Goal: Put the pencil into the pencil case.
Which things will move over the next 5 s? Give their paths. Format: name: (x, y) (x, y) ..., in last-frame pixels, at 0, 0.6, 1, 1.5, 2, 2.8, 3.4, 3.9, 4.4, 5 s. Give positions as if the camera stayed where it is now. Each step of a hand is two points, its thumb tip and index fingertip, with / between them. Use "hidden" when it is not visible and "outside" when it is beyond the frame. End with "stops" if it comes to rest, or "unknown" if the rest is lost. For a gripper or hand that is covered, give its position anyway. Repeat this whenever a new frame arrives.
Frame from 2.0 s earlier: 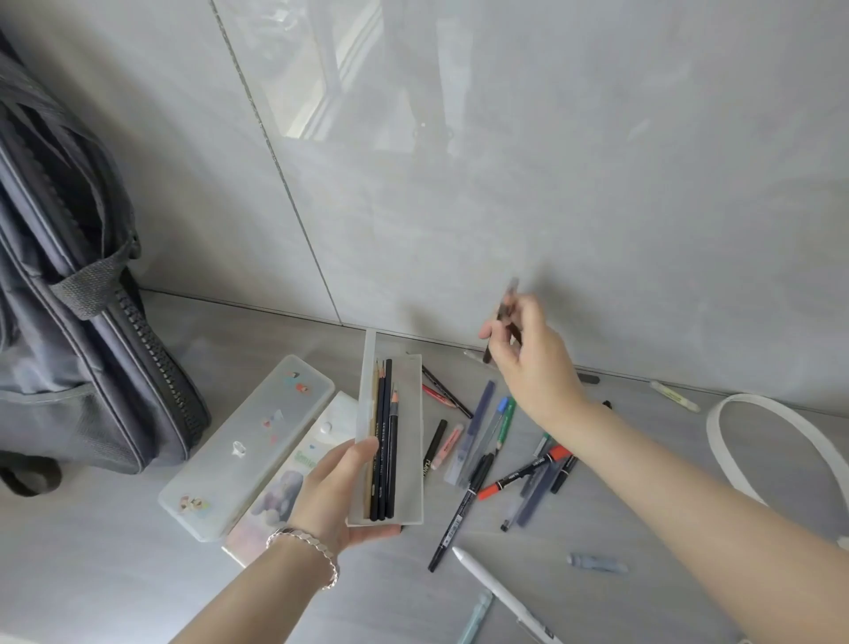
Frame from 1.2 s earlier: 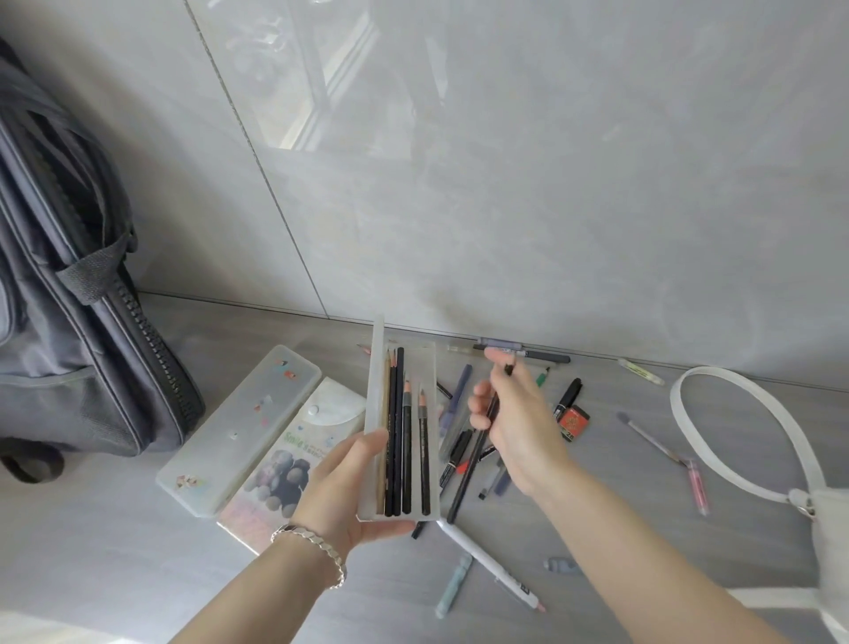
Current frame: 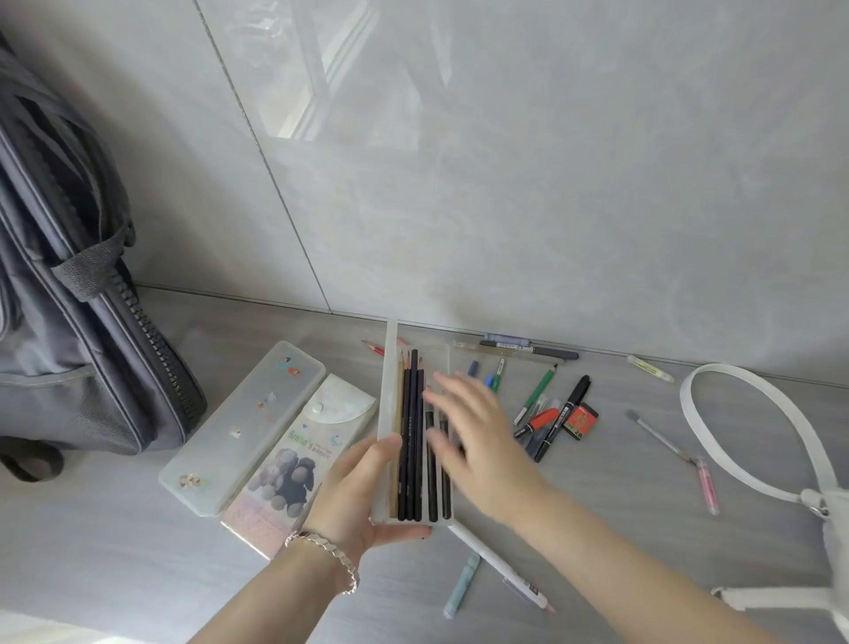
frosted plastic pencil case: (415, 430) (384, 412) (360, 417) (405, 429) (426, 434) (433, 436) (390, 418) (381, 432) (397, 449) (368, 393)
black pencil: (431, 458) (413, 434) (390, 440) (433, 455) hidden hidden (411, 449) (403, 466) (413, 480) hidden
black pencil: (446, 465) hidden hidden hidden (456, 483) (456, 505) (419, 445) (410, 459) (421, 477) hidden
green pencil: (496, 378) (496, 378) (482, 400) (446, 436) (447, 468) (447, 478) (401, 432) (392, 452) (405, 475) (371, 404)
green pencil: (537, 392) (530, 400) (491, 416) (478, 405) (476, 425) (479, 454) (480, 470) (485, 474) (463, 427) (382, 401)
left hand: (402, 437)/(407, 435) (371, 416)/(368, 418) (346, 423)/(345, 425) (388, 438)/(394, 435) (418, 443)/(413, 436) (425, 443)/(427, 436) (379, 420)/(372, 418) (370, 437)/(362, 436) (385, 460)/(382, 453) (352, 398)/(348, 397)
right hand: (421, 429)/(419, 390) (522, 362)/(526, 373) (488, 396)/(484, 395) (432, 414)/(427, 391) (431, 421)/(438, 411) (444, 421)/(426, 403) (498, 457)/(479, 439) (497, 464)/(480, 461) (457, 422)/(457, 412) (430, 352)/(438, 336)

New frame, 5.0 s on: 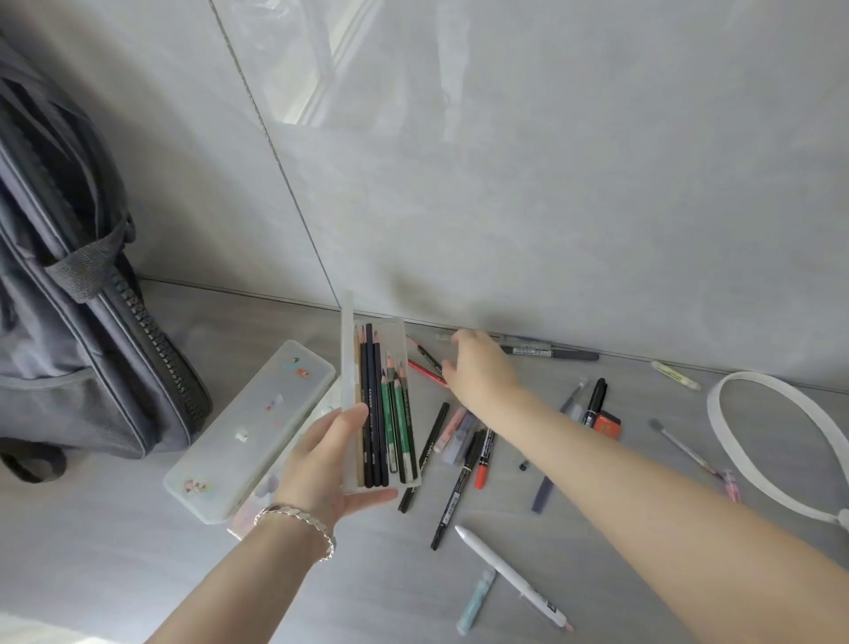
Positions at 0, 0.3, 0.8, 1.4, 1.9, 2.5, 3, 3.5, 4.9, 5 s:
frosted plastic pencil case: (381, 401) (366, 378) (432, 433) (586, 600) (599, 600) (615, 591) (603, 552) (649, 472) (562, 577) (548, 574)
green pencil: (389, 422) (379, 410) (427, 447) (490, 486) (555, 526) (552, 535) (557, 525) (572, 469) hidden hidden
green pencil: (402, 422) (392, 411) (440, 448) hidden hidden hidden hidden (585, 476) hidden hidden
red pencil: (426, 372) (405, 337) (533, 384) outside outside hidden outside (837, 543) hidden hidden
black pencil: (428, 356) (446, 366) (483, 386) (535, 570) hidden hidden hidden hidden hidden hidden
thin gray pencil: (685, 449) (685, 449) (685, 449) (685, 449) (685, 449) (685, 449) (685, 449) (660, 430) hidden hidden
left hand: (365, 407)/(359, 405) (356, 398)/(348, 398) (410, 433)/(405, 430) (510, 516)/(506, 519) (527, 524)/(527, 511) (559, 541)/(525, 509) (553, 512)/(523, 491) (567, 452)/(532, 438) (522, 573)/(459, 465) (521, 577)/(457, 469)
right hand: (444, 355)/(452, 338) (437, 368)/(434, 348) (489, 384)/(470, 393) (532, 491)/(525, 502) (537, 513)/(551, 459) (498, 521)/(515, 467) (516, 516)/(509, 483) (679, 438)/(675, 419) (495, 525)/(491, 544) (493, 529)/(492, 551)

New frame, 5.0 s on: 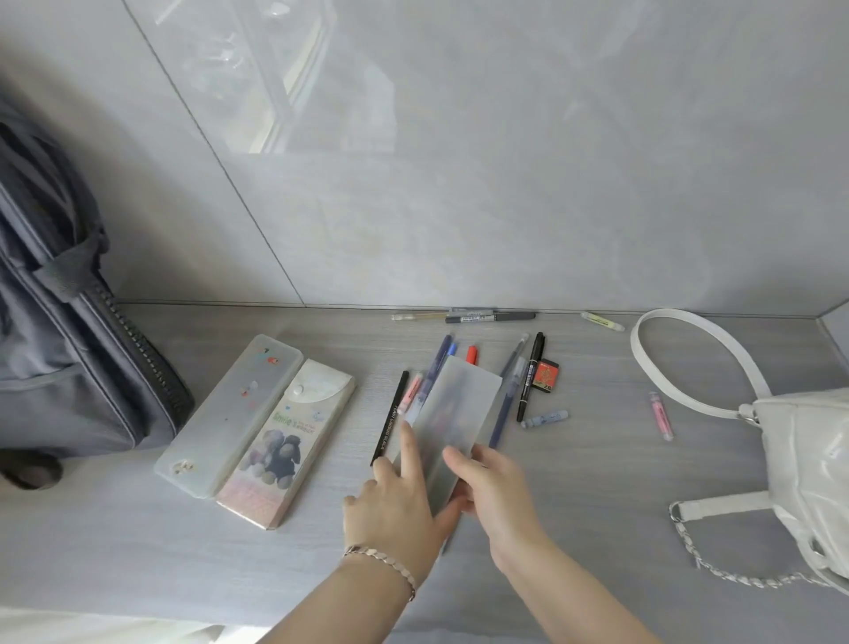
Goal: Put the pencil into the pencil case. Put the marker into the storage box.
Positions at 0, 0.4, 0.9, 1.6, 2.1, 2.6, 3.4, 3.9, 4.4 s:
frosted plastic pencil case: (448, 428) (294, 409) (283, 432) stops
clear storage box with stickers: (228, 416) (228, 416) (250, 398) (424, 448) (444, 464) (441, 471) (396, 432) (330, 433) (362, 453)
white pen: (467, 501) (467, 501) (467, 501) (467, 501) (467, 501) (467, 501) (467, 501) (469, 469) (503, 390)
left hand: (469, 487)/(407, 408) (325, 442)/(277, 407) (264, 423)/(220, 389) (459, 440)/(410, 374) (478, 482)/(428, 385) (402, 454)/(426, 438) (327, 389)/(349, 420) (255, 385)/(275, 410) (289, 408)/(307, 430)
right hand: (441, 450)/(438, 462) (438, 441)/(422, 441) (434, 460)/(416, 460) (442, 405)/(421, 401) (468, 438)/(485, 366) (509, 423)/(493, 382) (494, 403)/(472, 403) (489, 477)/(486, 469) (496, 415)/(504, 427)

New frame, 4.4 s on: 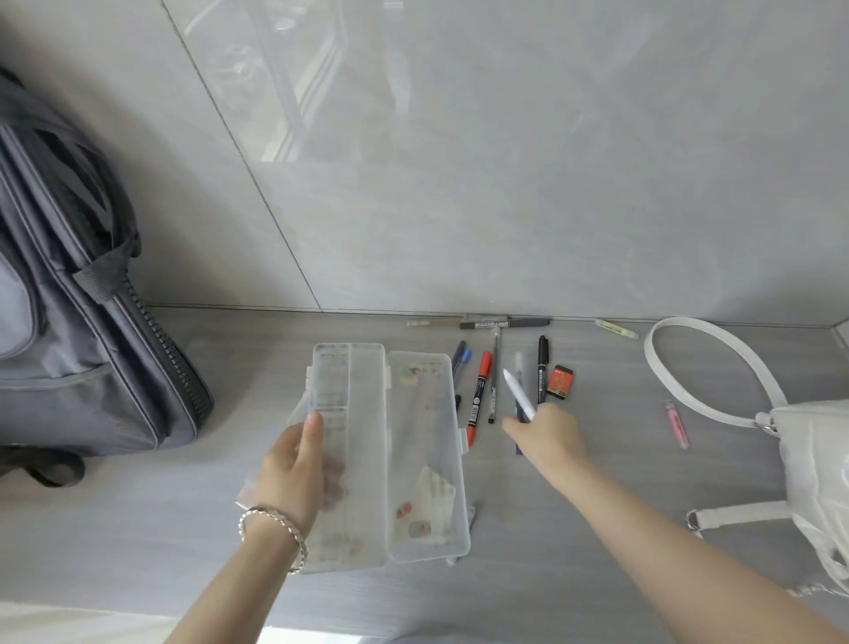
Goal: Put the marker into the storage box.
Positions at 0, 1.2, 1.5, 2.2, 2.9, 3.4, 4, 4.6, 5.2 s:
clear storage box with stickers: (382, 455) (443, 455) (445, 458) (443, 437) (371, 440) (372, 444) (493, 503) (504, 506) (535, 504)
white pen: (520, 396) (462, 439) (475, 445) (439, 408) (358, 449) (358, 449) (497, 525) (524, 500) (551, 486)
dark blue pen with clear cap: (520, 414) (461, 495) (481, 540) (435, 388) (373, 447) (375, 454) (492, 542) (507, 537) (533, 521)
small teal tube: (464, 531) hidden hidden hidden (462, 536) (498, 478) (477, 402) (493, 407) (502, 406)
small blue tube: hidden hidden hidden hidden hidden hidden (476, 408) (522, 369) (511, 410)
left hand: (312, 410)/(327, 432) (380, 412)/(390, 428) (387, 415)/(394, 434) (367, 396)/(384, 408) (296, 398)/(321, 425) (301, 405)/(316, 424) (439, 434)/(439, 440) (461, 438)/(450, 436) (477, 430)/(474, 437)
right hand: (512, 420)/(520, 432) (442, 456)/(436, 439) (435, 448)/(473, 492) (397, 520)/(414, 416) (492, 514)/(469, 499) (503, 476)/(502, 465) (452, 401)/(453, 371) (509, 356)/(493, 337) (566, 373)/(555, 353)

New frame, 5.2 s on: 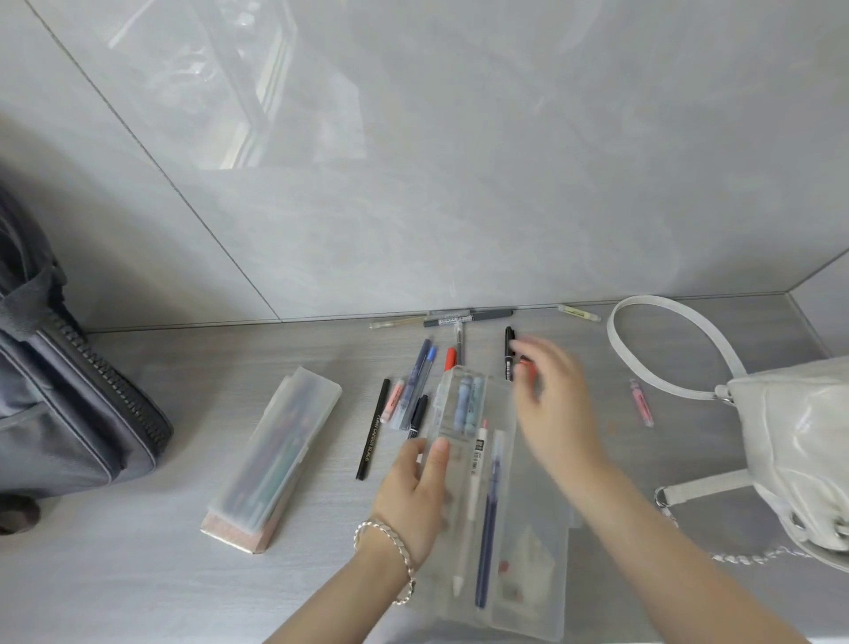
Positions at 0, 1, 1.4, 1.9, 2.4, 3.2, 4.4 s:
clear storage box with stickers: (494, 505) (452, 469) (469, 469) (464, 496) (476, 504) (474, 461) (425, 416)
white pen: (471, 505) (431, 473) (444, 512) (441, 533) (455, 509) (457, 462) (408, 426)
dark blue pen with clear cap: (488, 524) (450, 487) (468, 523) (464, 542) (474, 524) (471, 481) (438, 458)
small teal tube: (460, 406) (422, 385) (431, 379) hidden hidden (466, 374) (384, 348)
small blue tube: (474, 408) (411, 385) (421, 381) (429, 391) (440, 408) (456, 371) (374, 351)
small pink tube: (641, 404) (510, 412) (430, 417) (436, 403) (443, 388) (446, 358) (357, 334)
orange and black eraser: hidden (532, 367) (415, 434) (421, 458) (436, 469) (444, 426) (382, 399)
black double-ended marker: (509, 352) (509, 352) (509, 352) (509, 352) (509, 352) (509, 352) (408, 393)
left hand: (435, 434)/(437, 439) (394, 413)/(402, 427) (375, 408)/(406, 422) (405, 425)/(419, 450) (423, 445)/(424, 454) (434, 404)/(431, 412) (369, 385)/(381, 397)
right hand: (522, 366)/(512, 346) (517, 385)/(524, 357) (387, 464)/(398, 405) (402, 474)/(390, 403) (448, 375)/(434, 359) (493, 328)/(487, 327) (400, 409)/(407, 398)

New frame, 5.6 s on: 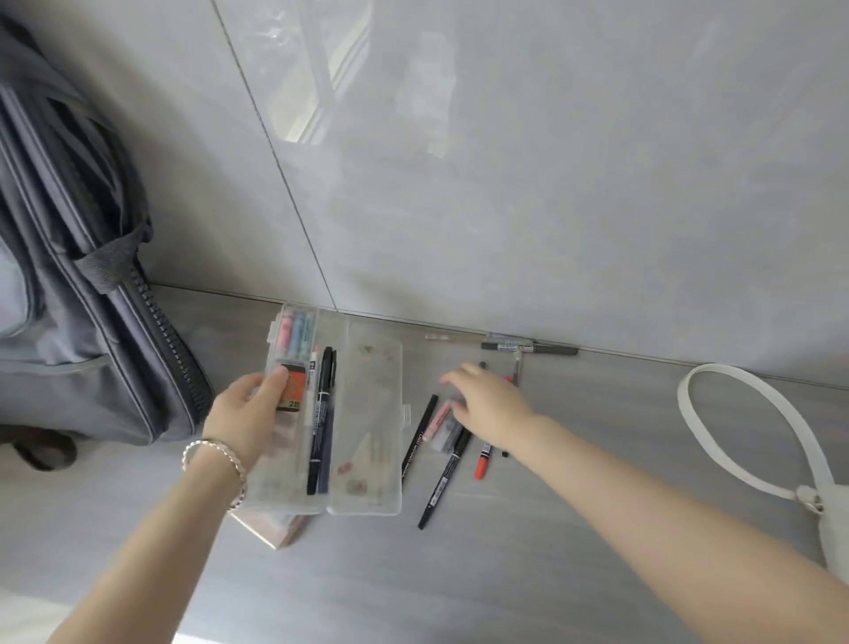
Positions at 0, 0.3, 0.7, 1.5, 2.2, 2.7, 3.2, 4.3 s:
clear storage box with stickers: (329, 414) (321, 430) (361, 432) (445, 423) (447, 428) (418, 410) (428, 424) (477, 493)
white pen: (309, 398) (305, 417) (333, 442) (412, 374) (422, 434) (395, 415) (412, 431) (453, 502)
dark blue pen with clear cap: (325, 445) (319, 464) (357, 466) (404, 470) (448, 474) (420, 445) (443, 457) (484, 542)
small teal tube: (306, 337) (306, 349) (323, 357) (395, 348) (411, 351) (380, 340) (382, 356) (441, 405)
small blue tube: (296, 335) (295, 347) (312, 357) (383, 350) (401, 351) (370, 340) (372, 357) (430, 405)
small pink tube: (285, 333) (284, 346) (300, 357) (371, 352) (390, 350) (359, 340) (361, 358) (419, 404)
orange and black eraser: (291, 388) (287, 402) (313, 413) (395, 407) (403, 410) (374, 394) (386, 410) (430, 466)
black double-ended marker: (320, 420) (315, 440) (346, 443) (431, 375) (438, 442) (409, 421) (425, 430) (473, 512)
small yellow tube: hidden hidden hidden (432, 484) (399, 489) (373, 462) (401, 480) (429, 563)
small coral tube: (436, 421) (436, 431) (436, 449) (434, 514) (409, 490) (385, 466) (412, 482) (440, 563)
small purple tube: (509, 339) (509, 339) (509, 339) hidden hidden (496, 349) (474, 368) (405, 555)
left hand: (285, 363)/(291, 376) (280, 379)/(288, 392) (300, 392)/(307, 404) (378, 381)/(396, 397) (380, 381)/(398, 391) (352, 367)/(371, 371) (371, 388)/(378, 395) (414, 431)/(428, 439)
right hand: (451, 397)/(441, 375) (421, 421)/(428, 401) (470, 386)/(458, 364) (422, 413)/(388, 406) (452, 385)/(438, 381) (510, 346)/(503, 351) (460, 362)/(463, 332) (544, 474)/(521, 474)

